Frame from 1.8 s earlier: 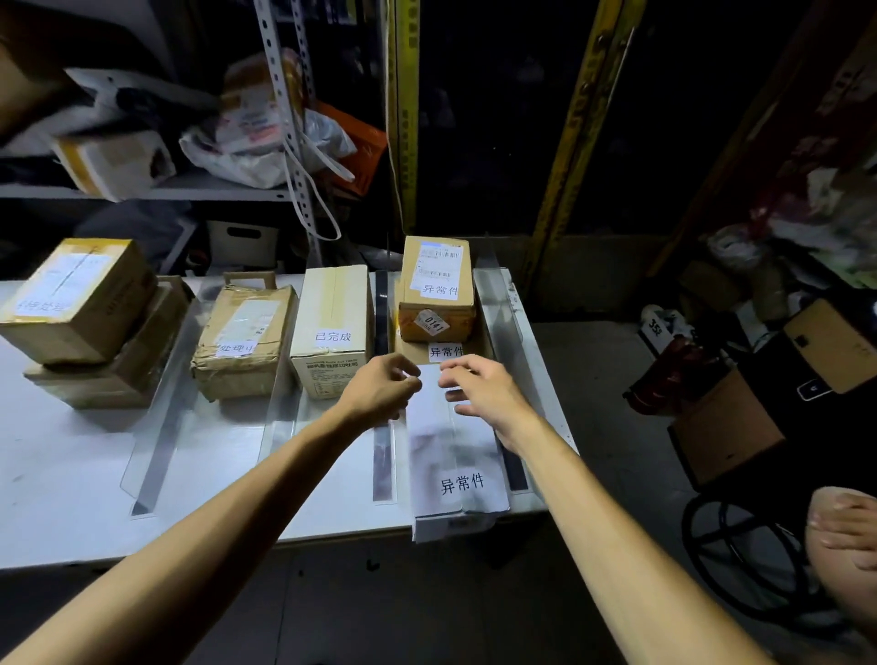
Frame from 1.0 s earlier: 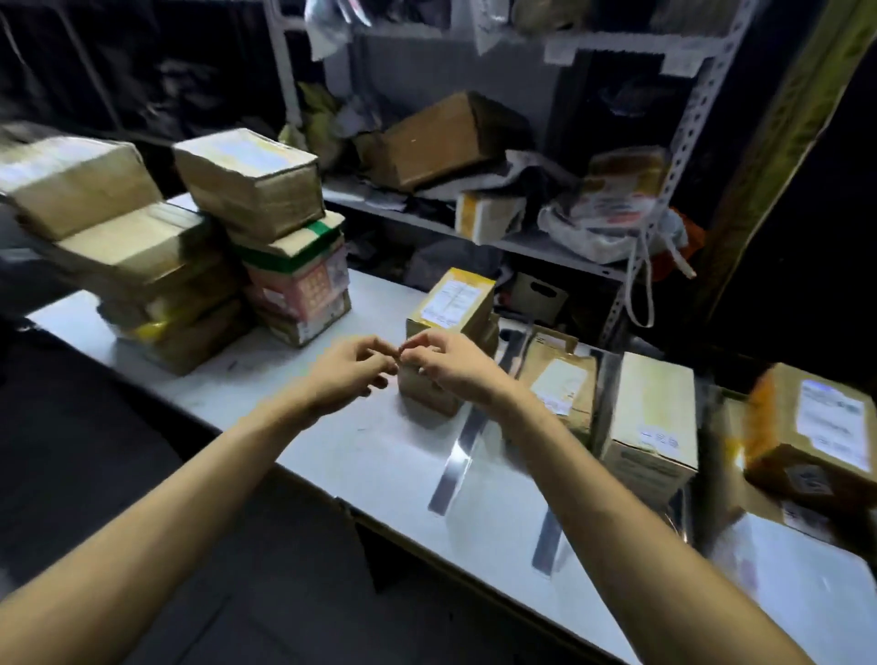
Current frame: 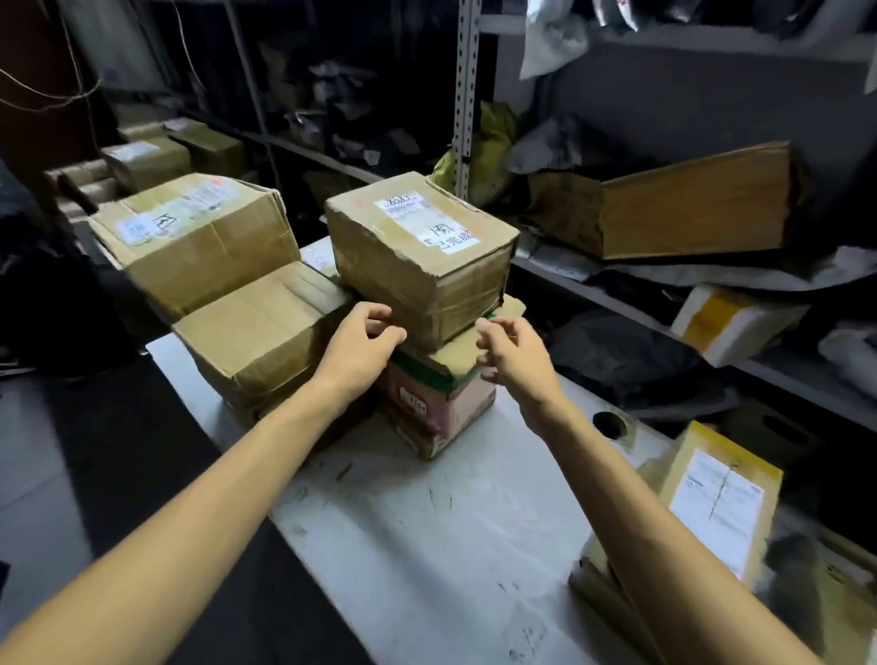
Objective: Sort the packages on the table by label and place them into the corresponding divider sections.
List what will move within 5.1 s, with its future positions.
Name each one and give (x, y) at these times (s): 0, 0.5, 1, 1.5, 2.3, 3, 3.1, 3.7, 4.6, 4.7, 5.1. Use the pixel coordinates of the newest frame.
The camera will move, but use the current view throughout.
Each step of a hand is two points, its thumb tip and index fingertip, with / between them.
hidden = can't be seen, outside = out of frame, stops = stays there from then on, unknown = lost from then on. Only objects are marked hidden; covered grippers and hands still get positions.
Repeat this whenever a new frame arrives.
large cardboard box marked 8685 已完成: (422, 254) (425, 257) (438, 260) (500, 266) (689, 523) outside outside outside outside outside outside
left hand: (403, 327)/(394, 311) (401, 237)/(363, 251) (408, 250)/(376, 231) (459, 263)/(435, 218) (615, 525)/(627, 485) outside outside outside outside outside outside
right hand: (475, 320)/(480, 325) (490, 234)/(504, 244) (485, 250)/(489, 244) (568, 292)/(569, 262) (795, 657)/(821, 601) unknown

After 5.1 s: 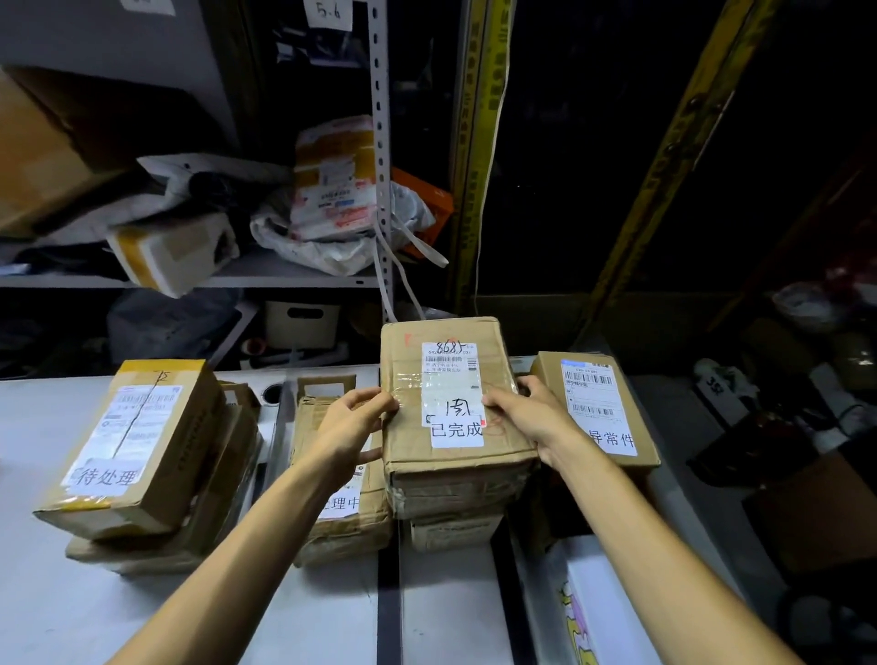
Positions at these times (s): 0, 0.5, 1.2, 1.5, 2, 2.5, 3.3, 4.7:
cardboard box with green tape: outside outside outside outside outside outside outside (57, 569)
left hand: (396, 400)/(393, 393) (393, 410)/(391, 402) (212, 560)/(256, 553) outside outside outside outside outside
right hand: (486, 395)/(505, 380) (521, 399)/(514, 396) (253, 551)/(245, 573) outside outside outside outside outside/(38, 574)

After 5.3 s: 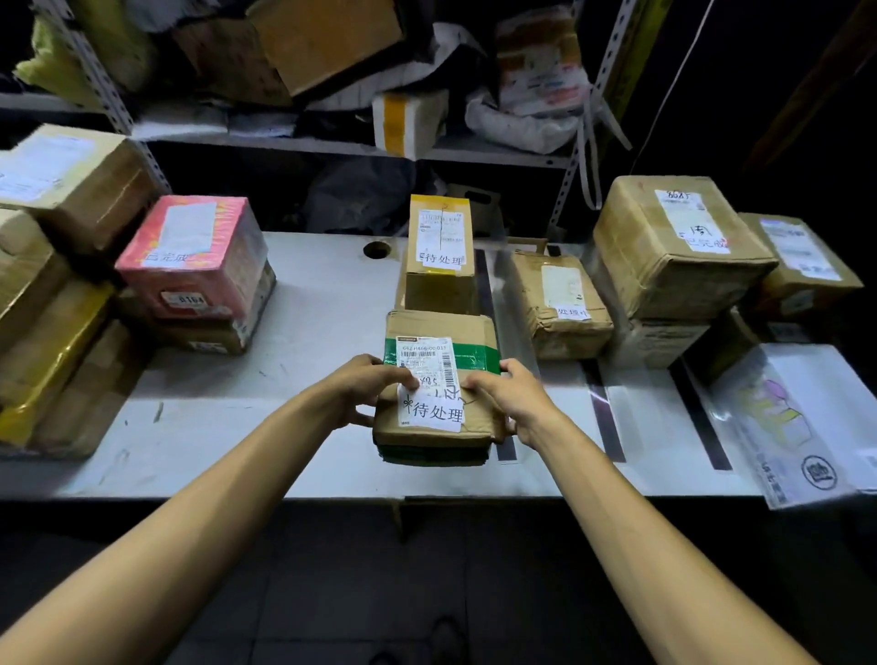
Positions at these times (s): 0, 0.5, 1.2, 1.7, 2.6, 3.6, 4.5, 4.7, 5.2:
cardboard box with green tape: (438, 385) (439, 403) (425, 407) stops
pink-red box labeled 已完成: (195, 255) (195, 255) (195, 255) (195, 255) (182, 246) (224, 266) (227, 257) (241, 260) (308, 299)
left hand: (417, 384)/(406, 376) (422, 409)/(400, 388) (435, 365)/(426, 356) (314, 322)/(324, 316) (106, 252)/(116, 246) (197, 253)/(149, 253) (190, 225)/(167, 231) (199, 232)/(179, 233) (246, 279)/(237, 271)
right hand: (462, 379)/(479, 369) (458, 403)/(469, 393) (471, 362)/(470, 368) (325, 309)/(323, 319) (174, 240)/(179, 247) (222, 247)/(251, 239) (214, 226)/(252, 226) (222, 232)/(266, 232) (287, 287)/(336, 270)

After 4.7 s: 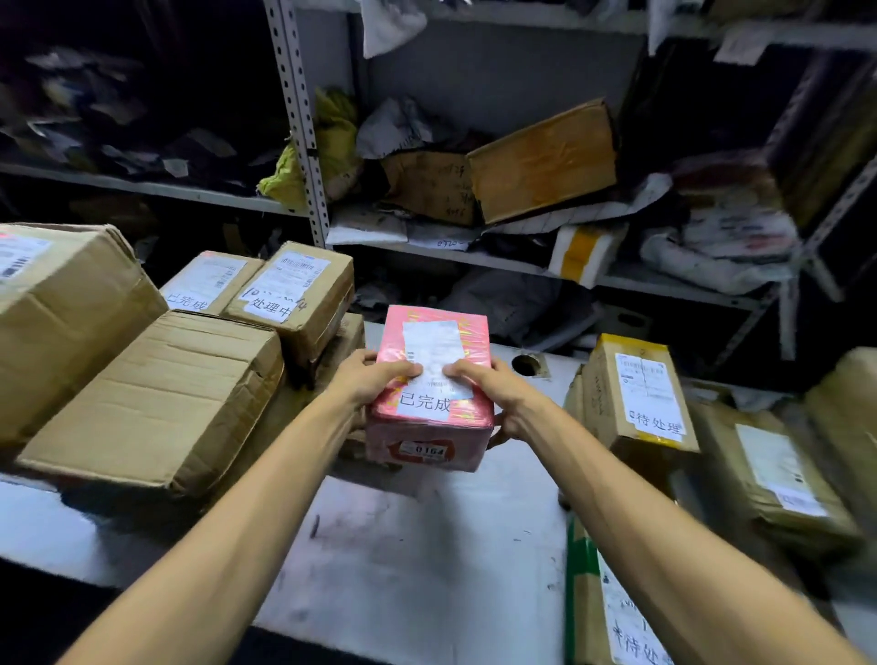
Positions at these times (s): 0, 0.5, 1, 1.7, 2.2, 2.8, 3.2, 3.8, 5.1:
pink-red box labeled 已完成: (430, 384) (525, 476) (727, 542) outside outside outside outside outside outside
left hand: (425, 372)/(394, 361) (500, 456)/(479, 436) (709, 510)/(663, 474) outside outside outside outside outside outside
right hand: (445, 373)/(470, 367) (542, 472)/(572, 441) (750, 537)/(759, 501) outside outside outside outside outside outside

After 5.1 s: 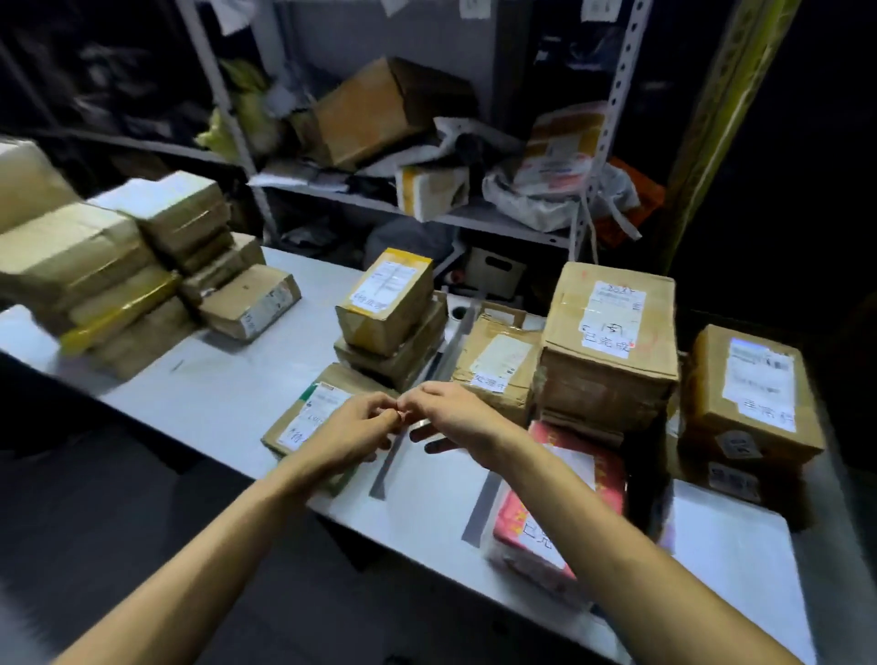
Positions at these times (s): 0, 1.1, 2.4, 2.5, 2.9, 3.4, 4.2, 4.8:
taped cardboard box marked 周 处理中: (30, 181) (30, 181) (82, 221) (80, 221) (69, 190) (155, 197) (362, 321) (427, 406)
left hand: (397, 411)/(407, 416) (2, 324)/(16, 324) outside outside outside outside (229, 255)/(258, 236) (334, 331)/(382, 322)
right hand: (402, 400)/(396, 411) (56, 314)/(66, 322) outside/(5, 180) outside outside (7, 146)/(41, 136) (275, 289)/(323, 275) (356, 371)/(419, 378)

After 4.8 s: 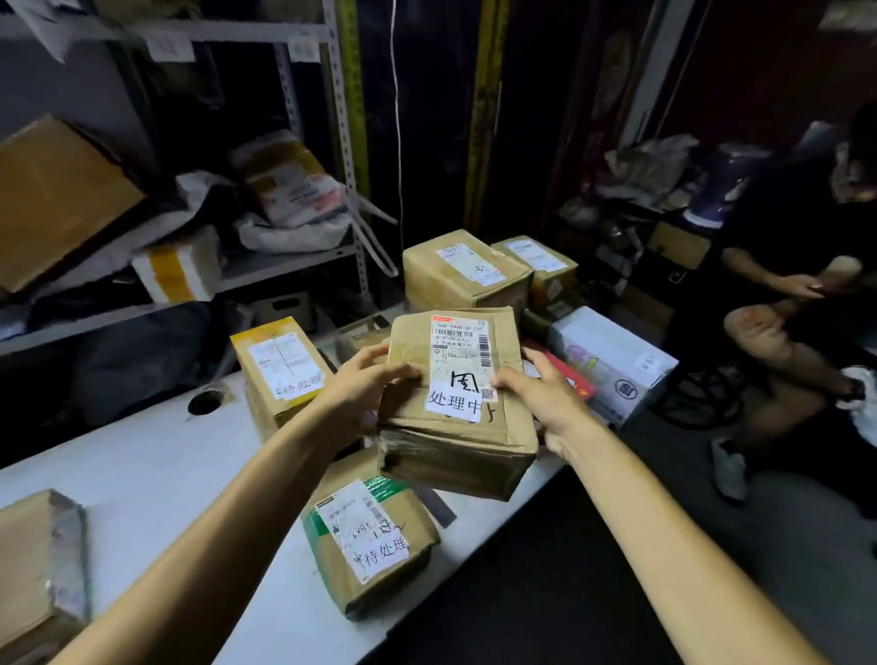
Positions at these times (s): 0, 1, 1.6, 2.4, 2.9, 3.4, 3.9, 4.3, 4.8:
taped cardboard box marked 周 处理中: (456, 398) (503, 364) (509, 375) (526, 361) (495, 386) (496, 401) (494, 411) stops
left hand: (427, 371)/(411, 353) (462, 360)/(430, 360) (462, 379)/(425, 381) (480, 376)/(444, 373) (449, 409)/(423, 403) (458, 417)/(425, 410) (510, 457)/(464, 410) (504, 473)/(459, 405) (494, 419)/(452, 406)
right hand: (483, 375)/(501, 349) (509, 354)/(505, 332) (504, 371)/(496, 344) (524, 352)/(513, 321) (494, 375)/(482, 348) (498, 393)/(488, 370) (508, 459)/(469, 416) (520, 464)/(469, 417) (488, 449)/(456, 414)

